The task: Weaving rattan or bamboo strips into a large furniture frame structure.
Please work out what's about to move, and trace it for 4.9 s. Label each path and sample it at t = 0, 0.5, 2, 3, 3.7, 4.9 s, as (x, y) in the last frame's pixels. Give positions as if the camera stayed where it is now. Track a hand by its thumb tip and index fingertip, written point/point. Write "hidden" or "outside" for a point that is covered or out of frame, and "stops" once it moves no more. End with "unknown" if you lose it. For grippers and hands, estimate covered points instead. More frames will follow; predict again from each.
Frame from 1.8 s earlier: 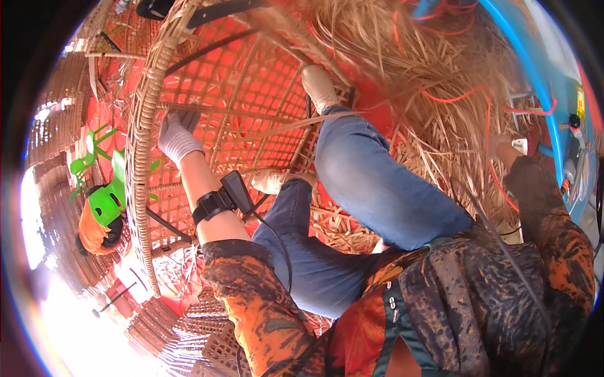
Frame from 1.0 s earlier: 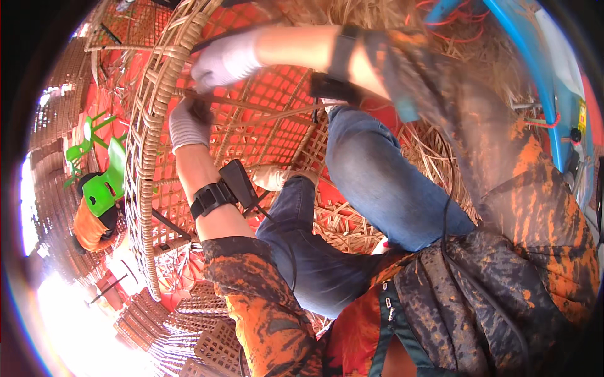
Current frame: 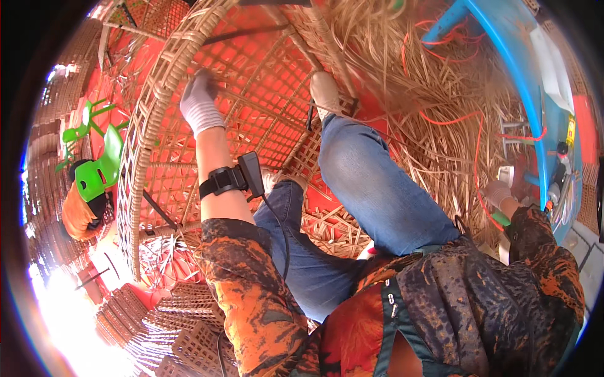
long tan rattan strip: (363, 125) (264, 82) (262, 110) (271, 113) (350, 120) (355, 126)
left hand: (198, 81)/(203, 77) (197, 77)/(206, 71) (206, 77)/(194, 87) (202, 91)/(209, 86) (207, 89)/(205, 88) (208, 94)/(201, 100)
right hand: (481, 197)/(492, 201) (300, 75)/(296, 51) (302, 195)/(305, 188) (205, 83)/(199, 82) (474, 153)/(480, 154) (484, 191)/(487, 187)

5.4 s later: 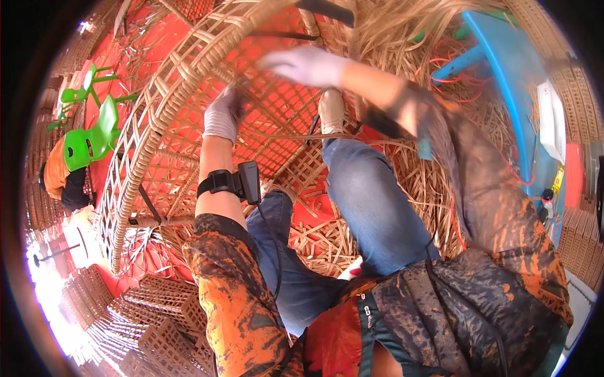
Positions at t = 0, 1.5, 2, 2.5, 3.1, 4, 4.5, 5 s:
long tan rattan strip: (316, 137) (281, 116) (324, 143) (313, 107) (255, 109) (255, 117) (361, 131) (282, 128)
left hand: (231, 89)/(238, 86) (232, 86)/(239, 85) (244, 82)/(234, 91) (231, 99)/(231, 93) (228, 97)/(228, 96) (225, 96)/(221, 107) (240, 96)/(242, 95) (233, 103)/(237, 96)
right hand: (273, 78)/(263, 74) (239, 79)/(227, 77) (379, 140)/(379, 135) (414, 144)/(409, 139) (239, 92)/(227, 93) (257, 98)/(257, 91) (469, 186)/(470, 191) (259, 95)/(259, 86)

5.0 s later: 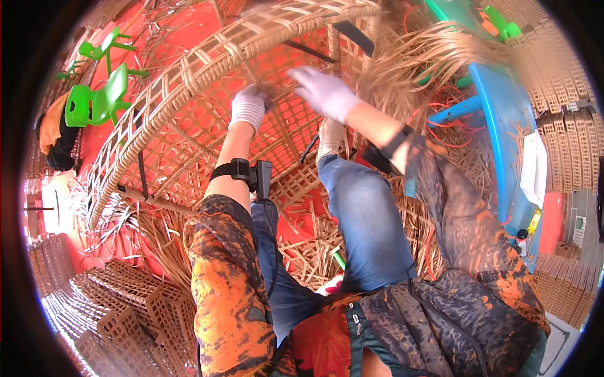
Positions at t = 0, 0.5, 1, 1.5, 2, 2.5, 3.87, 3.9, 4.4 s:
long tan rattan strip: (302, 127) (276, 132) (260, 116) (244, 99) (276, 122) hidden (361, 123) (367, 131) (343, 155)
left hand: (264, 92)/(269, 87) (275, 88)/(279, 89) (258, 104)/(259, 102) (244, 101)/(241, 109) (246, 102)/(237, 105) (245, 106)/(245, 107) (291, 80)/(279, 87) (292, 80)/(279, 88) (267, 101)/(267, 97)
right hand: (297, 90)/(297, 82) (288, 143)/(291, 139) (264, 84)/(254, 73) (249, 96)/(243, 93) (305, 134)/(310, 129) (435, 264)/(441, 252) (384, 145)/(384, 143) (399, 159)/(400, 157) (434, 246)/(429, 241)

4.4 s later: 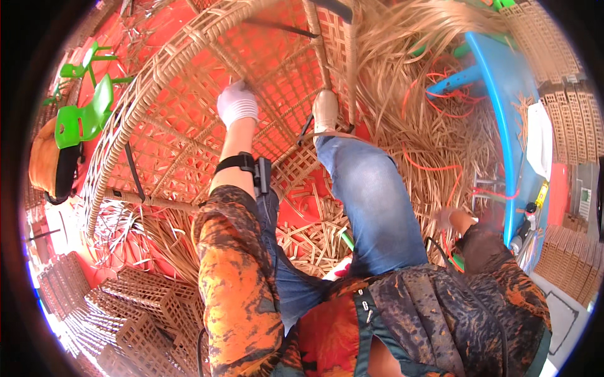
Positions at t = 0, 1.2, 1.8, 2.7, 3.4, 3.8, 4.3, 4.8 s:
long tan rattan strip: (335, 135) (265, 73) (378, 110) (316, 138) (251, 93) (246, 108) (266, 72) (240, 88)
left hand: (246, 88)/(246, 84) (246, 53)/(236, 65) (258, 73)/(241, 73) (272, 106)/(275, 106) (240, 94)/(238, 94) (252, 86)/(247, 84) (259, 82)/(255, 77) (233, 97)/(232, 91)
right hand: (441, 223)/(435, 218) (284, 88)/(292, 79) (453, 164)/(457, 158) (295, 83)/(304, 85) (261, 86)/(265, 84) (260, 115)/(251, 106) (275, 76)/(278, 77) (241, 94)/(235, 95)

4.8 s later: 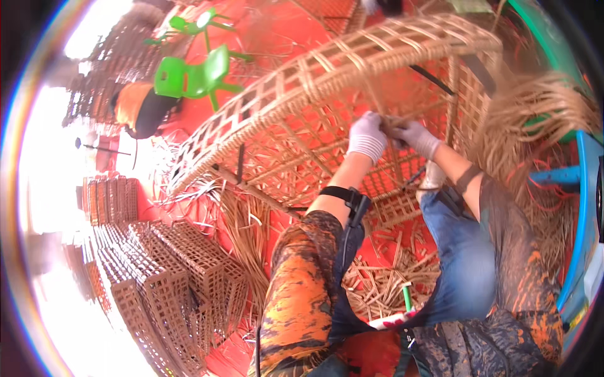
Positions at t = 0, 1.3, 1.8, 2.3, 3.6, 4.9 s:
long tan rattan strip: (389, 123) (446, 169) (484, 249) (474, 260) (402, 119) (404, 129)
left hand: (380, 129)/(380, 122) (392, 134)/(392, 137) (404, 173)/(412, 176) (393, 198)/(398, 193) (398, 118)/(396, 119) (397, 125)/(403, 130)
right hand: (389, 129)/(381, 127) (475, 198)/(480, 196) (540, 327)/(538, 332) (534, 321)/(532, 324) (408, 122)/(410, 123) (404, 124)/(403, 121)

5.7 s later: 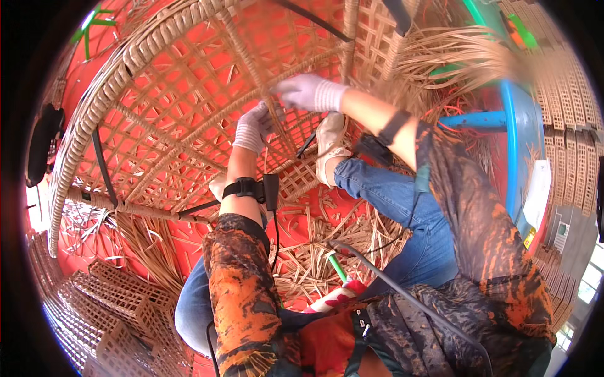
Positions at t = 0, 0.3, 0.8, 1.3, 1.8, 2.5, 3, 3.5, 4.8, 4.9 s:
long tan rattan strip: (272, 102) (278, 119) (362, 185) (315, 133) (286, 156) (268, 153) (285, 191) (328, 207) (309, 194) (313, 238)
left hand: (258, 105)/(269, 104) (269, 111)/(271, 116) (254, 124)/(255, 119) (251, 124)/(258, 133) (259, 117)/(257, 118) (241, 120)/(250, 125) (260, 120)/(251, 124) (252, 131)/(254, 126) (261, 145)/(261, 140) (259, 142)/(264, 137)
right hand: (277, 97)/(268, 95) (302, 134)/(304, 127) (452, 260)/(454, 254) (319, 124)/(313, 108) (312, 160)/(317, 155) (272, 133)/(261, 119) (303, 216)/(306, 205) (313, 186)/(311, 181) (346, 295)/(347, 288) (325, 237)/(327, 231)

